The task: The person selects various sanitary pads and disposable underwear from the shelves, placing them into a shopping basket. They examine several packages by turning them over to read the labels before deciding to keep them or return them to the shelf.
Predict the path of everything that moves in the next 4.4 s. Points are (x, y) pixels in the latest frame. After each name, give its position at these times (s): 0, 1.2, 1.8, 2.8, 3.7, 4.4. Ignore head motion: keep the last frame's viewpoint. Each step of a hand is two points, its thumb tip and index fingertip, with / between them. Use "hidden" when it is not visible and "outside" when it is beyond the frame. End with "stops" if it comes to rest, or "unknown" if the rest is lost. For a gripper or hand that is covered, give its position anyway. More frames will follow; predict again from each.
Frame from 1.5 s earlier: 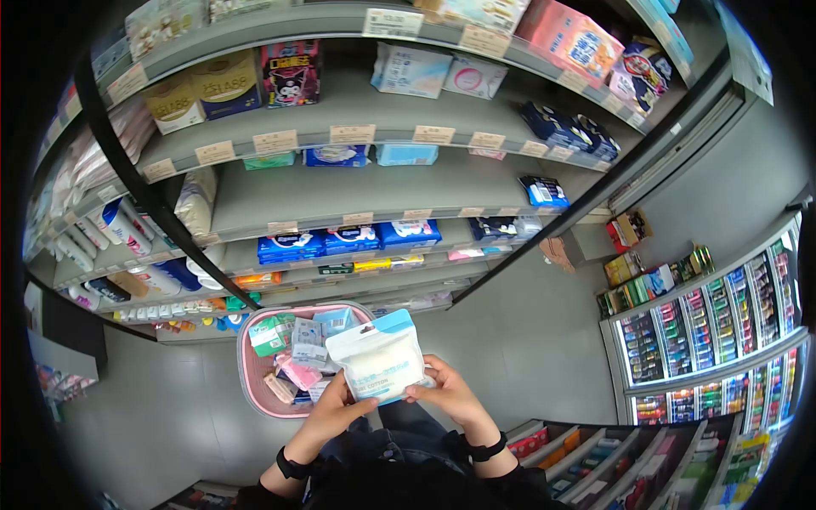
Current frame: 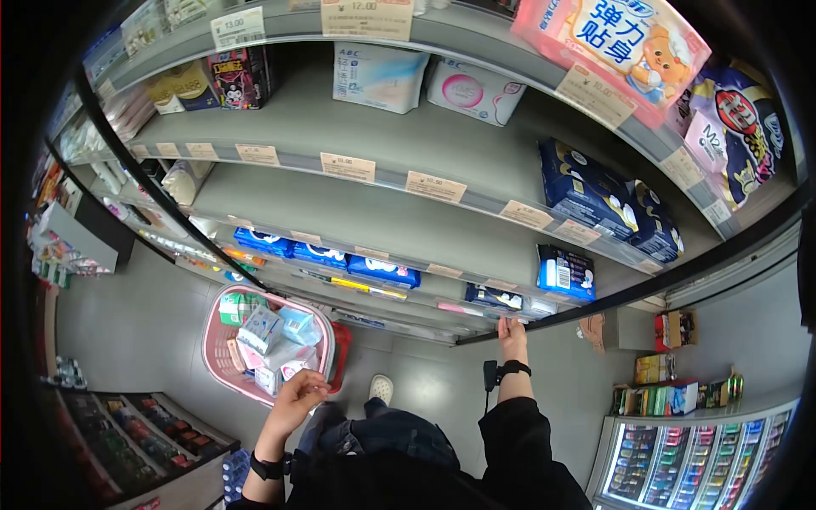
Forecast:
white underwear pouch with pink top: (293, 358) (293, 358) (293, 358) (287, 354) (441, 326) (456, 306)
left hand: (323, 395)/(324, 380) (251, 371)/(251, 362) (269, 371)/(272, 365) (234, 351)/(239, 340) (269, 378)/(272, 372) (274, 379)/(277, 376)
right hand: (514, 316)/(514, 317) (417, 346)/(413, 341) (377, 377)/(375, 369) (312, 385)/(311, 372) (456, 344)/(457, 341) (472, 303)/(469, 302)

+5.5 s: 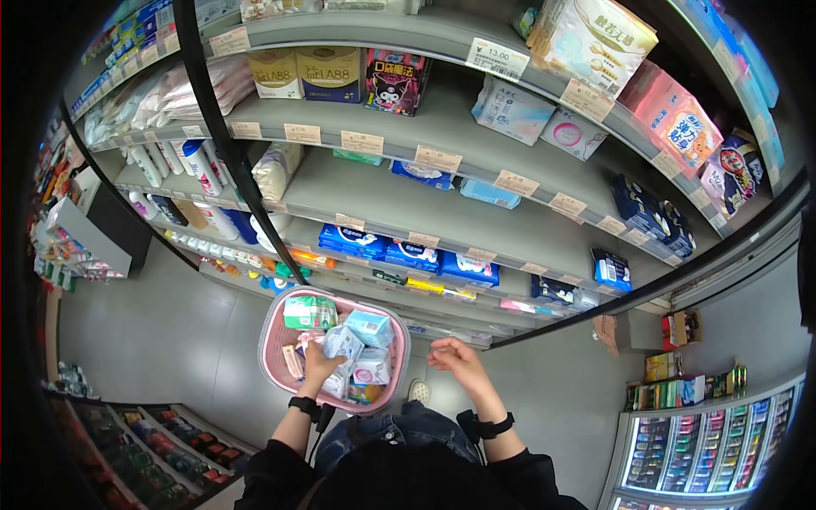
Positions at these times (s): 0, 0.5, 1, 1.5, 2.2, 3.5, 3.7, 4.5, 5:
white ABC pad pack with pink circle: (340, 347) (336, 387) (365, 377) (349, 370) (399, 368) (392, 359) (397, 359) (589, 165) (578, 154)
left hand: (343, 359)/(318, 342) (306, 389)/(311, 367) (326, 406)/(311, 361) (312, 376)/(323, 341) (349, 387)/(363, 345) (374, 384)/(361, 334) (377, 388)/(366, 334) (342, 393)/(340, 368) (326, 389)/(324, 367)
right hand: (438, 352)/(433, 346) (364, 415)/(379, 352) (360, 413)/(387, 367) (364, 440)/(356, 414) (424, 361)/(436, 321) (412, 380)/(423, 326) (417, 378)/(428, 328) (608, 183)/(636, 157) (610, 173)/(621, 149)

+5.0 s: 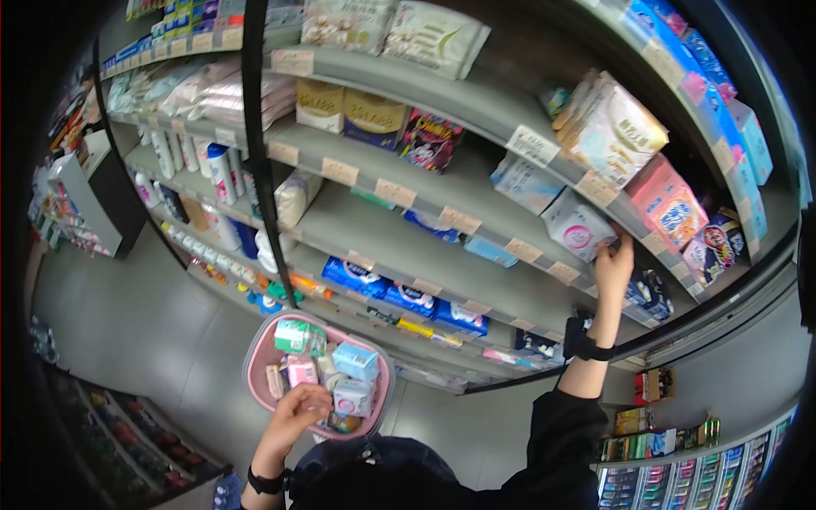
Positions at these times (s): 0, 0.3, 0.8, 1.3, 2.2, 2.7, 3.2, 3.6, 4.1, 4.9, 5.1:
pink sanitary pad pack: (302, 372) (302, 372) (301, 367) (322, 380) (381, 391) (386, 397) (393, 407) (405, 414) (402, 415) (409, 404) (420, 400)
left hand: (326, 414)/(325, 394) (307, 392)/(304, 375) (322, 378)/(300, 353) (314, 376)/(300, 360) (359, 413)/(346, 345) (367, 429)/(361, 363) (377, 424)/(372, 370) (393, 446)/(388, 374) (397, 447)/(396, 383) (393, 432)/(382, 377) (397, 434)/(388, 379)
right hand: (603, 245)/(616, 224) (609, 258)/(626, 242) (473, 387)/(472, 380) (469, 397)/(472, 386) (403, 426)/(415, 368) (406, 430)/(419, 379) (414, 431)/(428, 378) (435, 436)/(437, 381) (425, 428)/(408, 389) (422, 436)/(442, 371) (429, 428)/(449, 370)

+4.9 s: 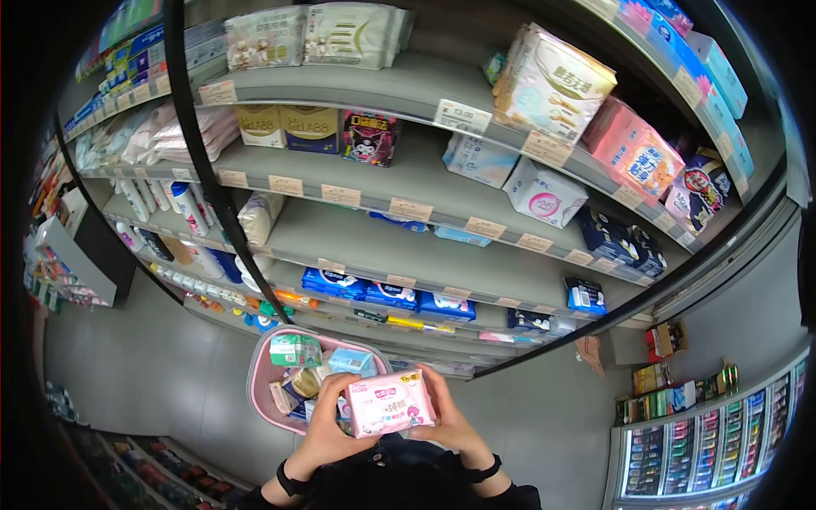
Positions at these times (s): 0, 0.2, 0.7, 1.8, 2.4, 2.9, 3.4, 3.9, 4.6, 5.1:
pink sanitary pad pack: (390, 403) (402, 397) (549, 283) (534, 263) (532, 263) (547, 265) stops
left hand: (379, 433)/(357, 380) (384, 434)/(364, 381) (351, 422)/(345, 403) (335, 422)/(328, 405) (327, 419)/(321, 404) (306, 409)/(292, 395) (320, 426)/(301, 404) (326, 420)/(314, 398) (340, 425)/(313, 392) (340, 427)/(314, 393)
right hand: (408, 433)/(420, 365) (416, 425)/(430, 363) (557, 293)/(574, 276) (533, 256)/(553, 240) (534, 254)/(552, 245) (501, 267)/(520, 256) (502, 269)/(505, 260) stops

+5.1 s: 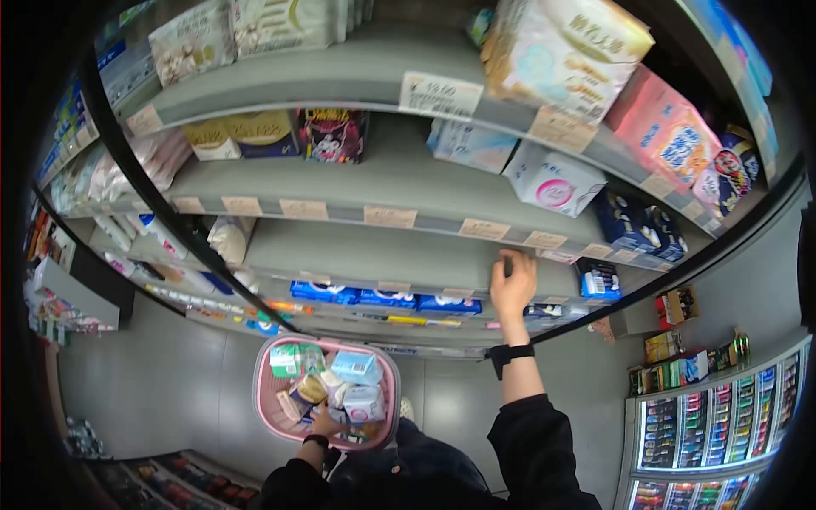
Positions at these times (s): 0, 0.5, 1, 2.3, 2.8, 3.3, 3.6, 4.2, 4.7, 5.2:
white and blue ABC pad pack: (337, 416) (336, 407) (336, 397) (362, 428) (363, 433) (380, 447) (362, 424) (368, 434) (376, 433) (375, 405)
left hand: (351, 431)/(321, 399) (347, 408)/(327, 395) (288, 380)/(345, 372) (336, 434)/(326, 404) (336, 439)/(323, 417) (358, 461)/(352, 415) (355, 449)/(332, 409) (345, 434)/(340, 413) (358, 443)/(347, 415) (351, 442)/(331, 399)

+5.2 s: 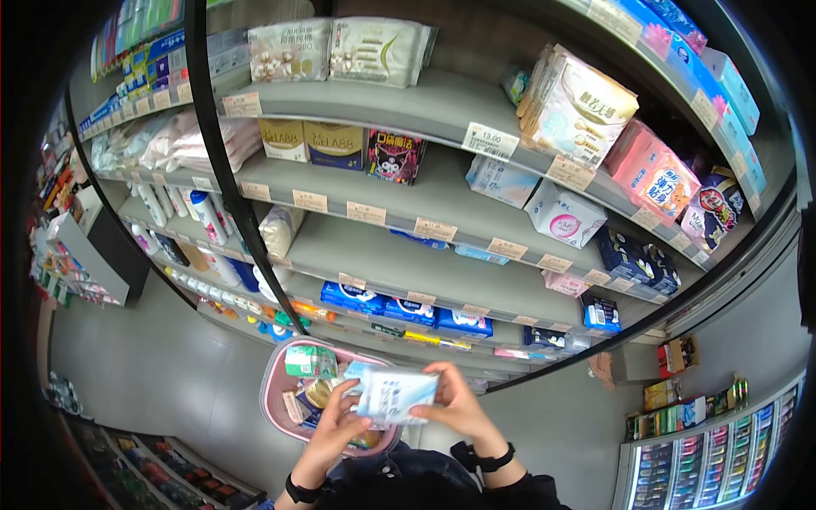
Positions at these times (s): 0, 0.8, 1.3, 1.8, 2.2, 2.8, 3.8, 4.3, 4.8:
white and blue ABC pad pack: (395, 395) (511, 200) (504, 196) stops
light blue sanitary pad pack: (358, 370) (358, 370) (358, 370) (358, 370) (358, 370) (358, 370) (359, 376) (363, 407) (371, 408)
left hand: (371, 423)/(357, 383) (344, 429)/(347, 415) (343, 430)/(347, 417) (348, 427)/(350, 413) (337, 411)/(338, 400) (362, 404)/(356, 377) (361, 400)/(350, 369) (340, 436)/(334, 375) (348, 459)/(326, 370)
right hand: (414, 410)/(424, 372) (526, 219)/(547, 186) (522, 216)/(538, 178) (498, 240)/(504, 222) (484, 248)/(494, 224) (481, 243)/(492, 224) (478, 248)/(492, 226) (436, 345)/(442, 307) (395, 439)/(404, 388)

